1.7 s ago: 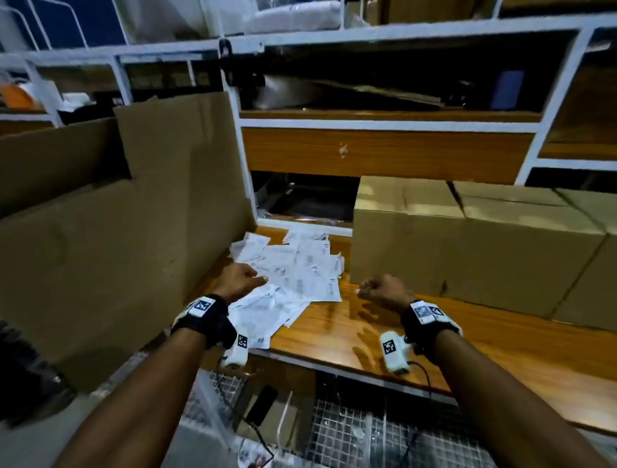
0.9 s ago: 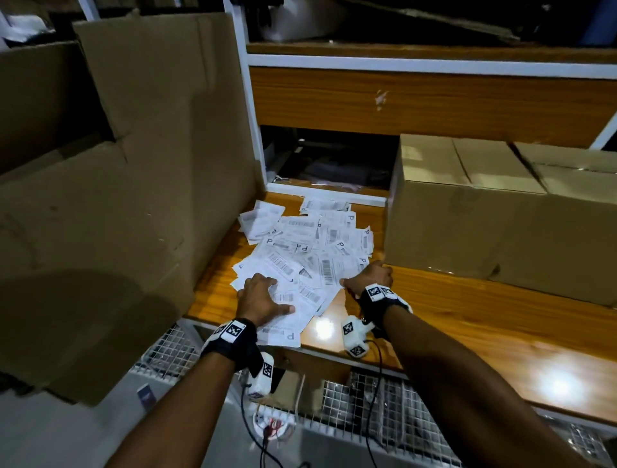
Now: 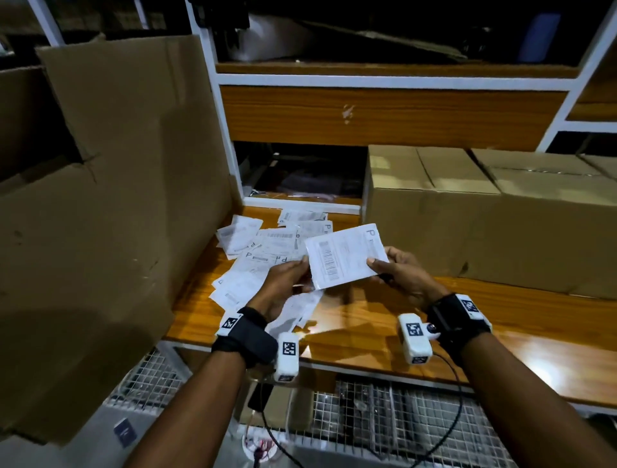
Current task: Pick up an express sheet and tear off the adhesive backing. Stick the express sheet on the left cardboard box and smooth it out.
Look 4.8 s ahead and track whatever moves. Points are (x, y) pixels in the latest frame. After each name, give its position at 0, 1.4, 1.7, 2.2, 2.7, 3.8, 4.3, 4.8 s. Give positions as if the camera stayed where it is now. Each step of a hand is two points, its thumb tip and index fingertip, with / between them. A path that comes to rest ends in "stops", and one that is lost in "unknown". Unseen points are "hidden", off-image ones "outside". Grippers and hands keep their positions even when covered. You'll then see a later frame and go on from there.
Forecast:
white shipping label: (346, 256) (344, 262) (346, 262) (353, 265) (392, 251) (364, 274) (361, 263) (372, 261)
glossy white backing sheet: hidden hidden hidden (353, 275) (341, 260) (360, 293) stops
left hand: (309, 258)/(317, 266) (342, 246)/(352, 255) (348, 248)/(352, 260) (340, 248)/(345, 259) (305, 263)/(307, 269) (349, 237)/(371, 253) (356, 246)/(361, 239) (362, 231)/(362, 229)
right hand: (369, 262)/(369, 255) (361, 256)/(357, 262) (356, 267)/(357, 264) (368, 258)/(366, 264) (427, 255)/(423, 259) (385, 292)/(375, 294) (392, 239)/(397, 237) (405, 230)/(405, 236)

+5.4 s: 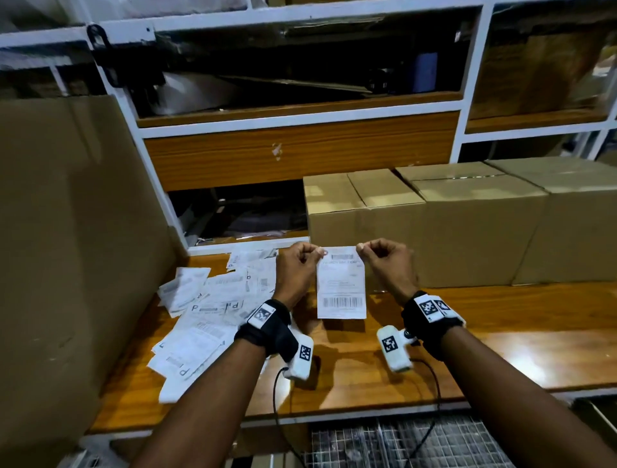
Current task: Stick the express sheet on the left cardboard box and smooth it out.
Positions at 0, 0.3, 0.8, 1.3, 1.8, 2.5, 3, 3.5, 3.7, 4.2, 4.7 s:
white shipping label: (341, 283) (341, 277) (340, 269) (336, 268) (337, 266) (333, 252) stops
left hand: (321, 249)/(321, 253) (321, 245)/(317, 254) (321, 242)/(316, 244) (322, 245)/(318, 246) (323, 245)/(318, 248) (316, 231)/(312, 233) (318, 226)/(315, 229) (319, 225)/(315, 227) (319, 225)/(315, 226) (320, 225)/(317, 226) (314, 224)/(303, 223)
right hand: (359, 246)/(361, 252) (358, 244)/(362, 249) (358, 240)/(366, 240) (355, 245)/(361, 244) (357, 244)/(362, 244) (352, 231)/(358, 231) (354, 224)/(359, 225) (353, 223)/(358, 225) (353, 223)/(358, 224) (353, 223)/(359, 224) (356, 221)/(368, 216)

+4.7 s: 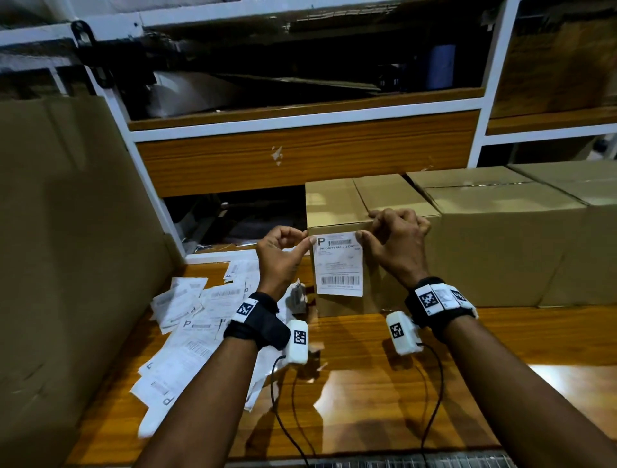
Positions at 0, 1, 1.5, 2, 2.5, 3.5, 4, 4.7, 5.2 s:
white shipping label: (338, 264) (333, 266) (325, 268) (333, 264) stops
left hand: (313, 239)/(301, 237) (309, 235)/(316, 221) (289, 238)/(311, 219) (282, 242)/(309, 220) (285, 243)/(309, 219) (290, 243)/(312, 219) (322, 284)/(304, 247) (318, 288)/(323, 292) (339, 288)/(324, 281)
right hand: (360, 235)/(374, 230) (361, 240)/(363, 219) (354, 266)/(343, 229) (363, 289)/(337, 272) (356, 304)/(335, 281) (360, 317)/(337, 294) (374, 256)/(373, 222) (353, 289)/(375, 212) (353, 293)/(374, 216)

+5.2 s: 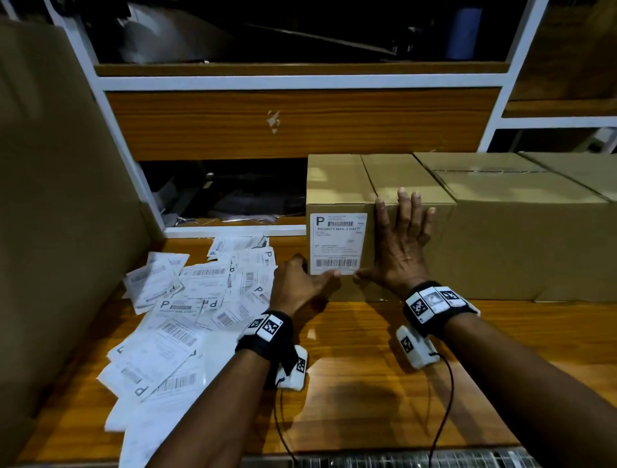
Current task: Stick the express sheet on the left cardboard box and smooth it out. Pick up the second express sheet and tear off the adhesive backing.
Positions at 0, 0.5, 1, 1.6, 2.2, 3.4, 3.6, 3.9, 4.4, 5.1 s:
brown cardboard box: (376, 227) (376, 227) (376, 227) (376, 227) (376, 227) (373, 227) (372, 227) (362, 226) (365, 216) (365, 216)
taped brown cardboard box: (516, 226) (516, 226) (516, 226) (516, 226) (516, 226) (516, 226) (508, 224) (500, 228) (493, 223) (493, 223)
left hand: (336, 273)/(319, 265) (331, 271)/(318, 263) (314, 221)/(305, 235) (327, 215)/(314, 201) (323, 238)/(310, 199) (321, 235)/(313, 196) (321, 221)/(314, 198) (304, 221)/(298, 196) (213, 311)/(202, 303) (166, 366)/(128, 344)
right hand: (351, 279)/(381, 198) (352, 266)/(387, 197) (361, 221)/(385, 202) (365, 214)/(385, 204) (360, 257)/(385, 200) (421, 229)/(449, 188) (422, 230)/(432, 198) (411, 232)/(418, 199) (380, 273)/(385, 270) (339, 364)/(367, 332)

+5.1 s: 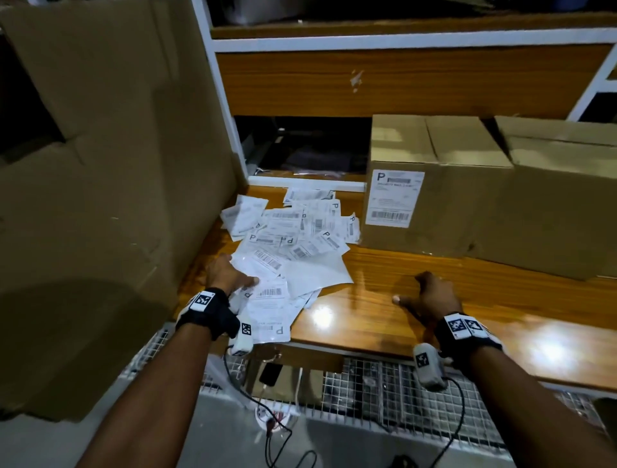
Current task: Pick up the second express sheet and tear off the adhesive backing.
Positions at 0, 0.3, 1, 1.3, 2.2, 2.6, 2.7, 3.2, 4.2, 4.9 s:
white shipping label: (258, 265) (253, 256) (447, 228) (586, 242) outside outside outside outside outside outside
left hand: (260, 278)/(232, 260) (240, 243)/(227, 234) (390, 194)/(389, 190) (504, 201)/(501, 194) (548, 179)/(542, 179) (520, 169)/(526, 167) (516, 167)/(522, 165) (521, 177)/(528, 170) (529, 196)/(535, 198) (530, 213)/(530, 214)
right hand: (392, 298)/(419, 278) (392, 297)/(418, 277) (478, 226)/(470, 215) (533, 239)/(528, 225) outside/(602, 196) (615, 172)/(588, 181) (605, 175)/(581, 185) (576, 179)/(566, 188) (557, 198)/(537, 202) outside

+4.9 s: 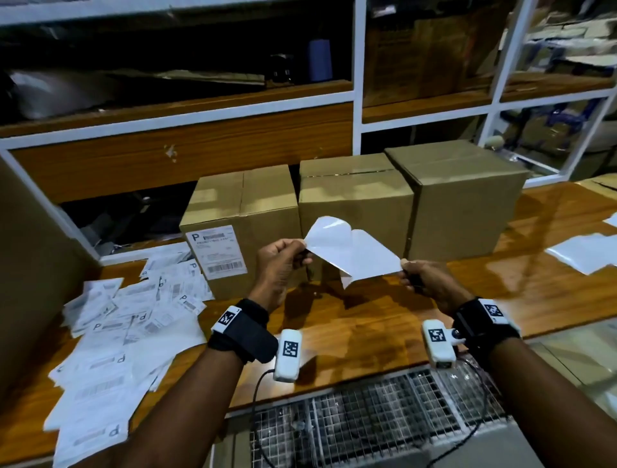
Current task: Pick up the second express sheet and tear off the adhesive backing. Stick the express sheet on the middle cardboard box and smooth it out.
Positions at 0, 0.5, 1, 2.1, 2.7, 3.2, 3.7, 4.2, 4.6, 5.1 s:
white shipping label: (330, 242) (384, 261) (383, 274) (373, 258) (344, 258) (352, 247) (347, 236) (334, 249) (343, 255) (349, 263)
glossy white backing sheet: (372, 258) (436, 277) (489, 285) (521, 292) stops
left hand: (304, 243)/(305, 244) (353, 255)/(353, 255) (361, 255)/(361, 257) (352, 231)/(362, 231) (320, 224)/(327, 224) (312, 243)/(306, 232) (300, 206)/(343, 235) (319, 221)/(332, 227) (335, 238)/(336, 233) (335, 239)/(335, 239)
right hand: (403, 263)/(398, 268) (464, 289)/(465, 296) (519, 307)/(525, 316) (414, 223)/(398, 225) (361, 250)/(353, 245) (370, 243)/(369, 239) (344, 257)/(346, 246) (357, 243)/(354, 240) (361, 230)/(366, 226) (371, 235)/(375, 239)

